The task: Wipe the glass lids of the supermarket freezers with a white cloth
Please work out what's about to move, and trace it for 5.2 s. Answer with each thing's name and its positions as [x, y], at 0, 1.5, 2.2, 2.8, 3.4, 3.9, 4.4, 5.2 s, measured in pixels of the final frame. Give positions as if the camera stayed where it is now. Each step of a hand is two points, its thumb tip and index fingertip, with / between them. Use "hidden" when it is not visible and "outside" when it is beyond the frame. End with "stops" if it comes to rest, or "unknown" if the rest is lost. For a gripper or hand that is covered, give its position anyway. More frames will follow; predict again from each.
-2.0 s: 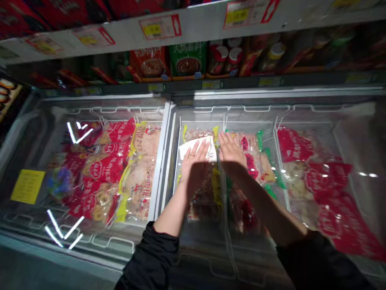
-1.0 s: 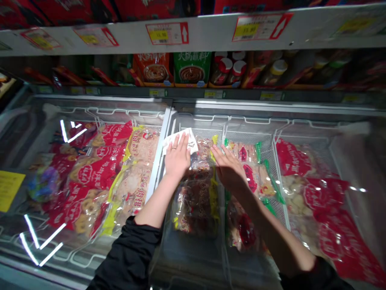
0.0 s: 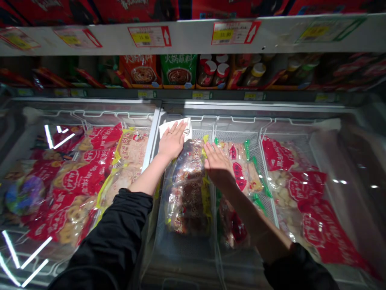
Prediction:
white cloth: [176, 130] [217, 133] [219, 128] [233, 134] [244, 135] [254, 136] [259, 130] [280, 143]
left hand: [184, 136]/[186, 124] [225, 138]/[229, 127] [230, 132]/[230, 120] [243, 140]/[244, 127] [255, 142]/[254, 129] [265, 143]/[265, 131] [270, 137]/[269, 125] [291, 150]/[290, 136]
right hand: [208, 160]/[203, 144] [240, 153]/[243, 134] [249, 152]/[247, 139] [270, 157]/[268, 143] [281, 157]/[283, 140] [286, 157]/[283, 142] [301, 158]/[298, 142] [315, 156]/[314, 140]

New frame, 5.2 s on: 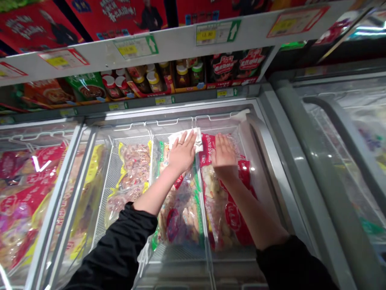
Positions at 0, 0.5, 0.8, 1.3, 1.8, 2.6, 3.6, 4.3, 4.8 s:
white cloth: [186, 142] [186, 136] [217, 135] [220, 136] [225, 135] [231, 119] [225, 119] [222, 124] [213, 123]
left hand: [193, 147]/[196, 134] [195, 141]/[196, 128] [226, 141]/[229, 129] [229, 143]/[235, 132] [232, 144]/[239, 136] [238, 125]/[242, 118] [232, 123]/[236, 114] [228, 128]/[232, 119] [221, 126]/[225, 117]
right hand: [215, 150]/[215, 135] [227, 147]/[228, 134] [234, 145]/[238, 134] [235, 146]/[238, 132] [235, 146]/[240, 132] [237, 146]/[240, 132] [236, 145]/[240, 133] [231, 145]/[232, 133] [230, 146]/[232, 133]

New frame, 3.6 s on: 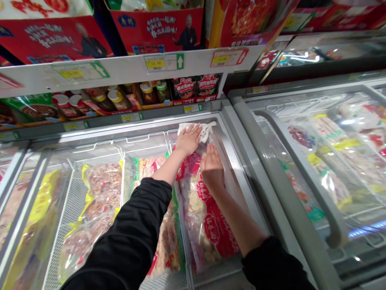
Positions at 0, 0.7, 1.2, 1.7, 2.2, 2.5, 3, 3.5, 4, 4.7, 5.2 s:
white cloth: [194, 133] [191, 137] [183, 137] [180, 134] [187, 128] [192, 133] [187, 135] [182, 141] [171, 145] [167, 138] [167, 143]
left hand: [200, 136]/[203, 128] [197, 141]/[201, 132] [190, 140]/[194, 131] [186, 137]/[190, 128] [192, 133]/[197, 124] [197, 137]/[202, 129] [192, 139]/[197, 129] [187, 146]/[192, 136] [178, 150]/[182, 139] [173, 142]/[177, 132] [173, 147]/[178, 136]
right hand: [206, 157]/[208, 145] [201, 158]/[201, 145] [201, 158]/[202, 145] [201, 158]/[201, 146] [201, 158]/[202, 146] [200, 158]/[199, 146] [198, 159]/[199, 146] [198, 158]/[199, 146] [188, 150]/[192, 136] [183, 152]/[186, 140] [183, 152]/[186, 140]

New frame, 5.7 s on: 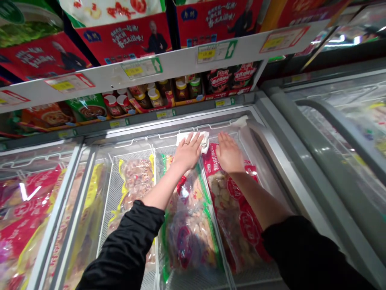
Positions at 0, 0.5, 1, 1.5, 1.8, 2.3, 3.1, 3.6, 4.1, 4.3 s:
white cloth: [193, 143] [188, 141] [179, 147] [173, 143] [178, 141] [173, 139] [154, 140] [148, 138] [144, 142] [129, 151]
left hand: [200, 147]/[203, 135] [195, 145]/[197, 133] [186, 150]/[189, 138] [179, 146]/[183, 135] [182, 146]/[187, 135] [178, 144]/[183, 134] [159, 143]/[162, 133] [154, 141]/[157, 131] [148, 144]/[152, 133] [136, 154]/[139, 142]
right hand: [218, 146]/[219, 134] [218, 146]/[218, 134] [218, 146]/[219, 135] [198, 152]/[200, 138] [189, 154]/[192, 140] [185, 157]/[182, 141] [185, 157]/[183, 144] [179, 160]/[178, 147] [158, 162]/[160, 150] [158, 163]/[160, 150]

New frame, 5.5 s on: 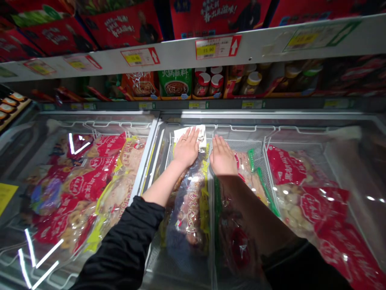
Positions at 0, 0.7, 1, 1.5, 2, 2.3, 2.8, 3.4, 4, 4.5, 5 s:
white cloth: [190, 137] [206, 135] [184, 133] [174, 130] [172, 127] [173, 140] [168, 139] [176, 134] [195, 134] [219, 153] [207, 160]
left hand: [198, 141]/[199, 129] [212, 141]/[217, 130] [194, 138]/[195, 127] [182, 134]/[182, 124] [178, 129]/[177, 121] [181, 145]/[180, 133] [175, 143]/[172, 131] [182, 138]/[179, 127] [203, 139]/[204, 127] [228, 162]/[229, 146] [219, 167]/[219, 151]
right hand: [213, 151]/[211, 136] [217, 150]/[218, 137] [216, 152]/[216, 136] [215, 152]/[215, 139] [215, 152]/[215, 139] [215, 151]/[215, 139] [214, 152]/[214, 139] [215, 152]/[214, 138] [225, 152]/[227, 133] [249, 161]/[257, 138] [257, 164]/[258, 146]

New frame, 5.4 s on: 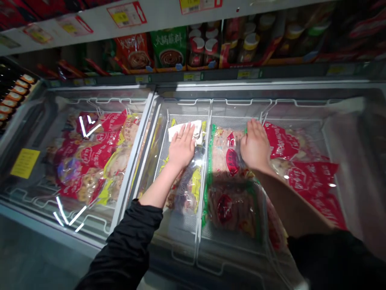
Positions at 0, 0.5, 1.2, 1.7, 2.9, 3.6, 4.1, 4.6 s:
white cloth: [185, 132] [183, 138] [187, 177] [196, 177] [225, 203] [234, 209] [234, 203] [241, 204]
left hand: [194, 140]/[195, 126] [192, 144]/[193, 129] [196, 187]/[198, 168] [203, 191]/[207, 171] [197, 223]/[201, 203] stops
right hand: [245, 136]/[248, 119] [245, 135]/[248, 119] [241, 165]/[236, 146] [246, 180]/[242, 157] [208, 206]/[208, 191] [220, 218]/[213, 197] [220, 209]/[212, 190] [228, 210]/[220, 190]

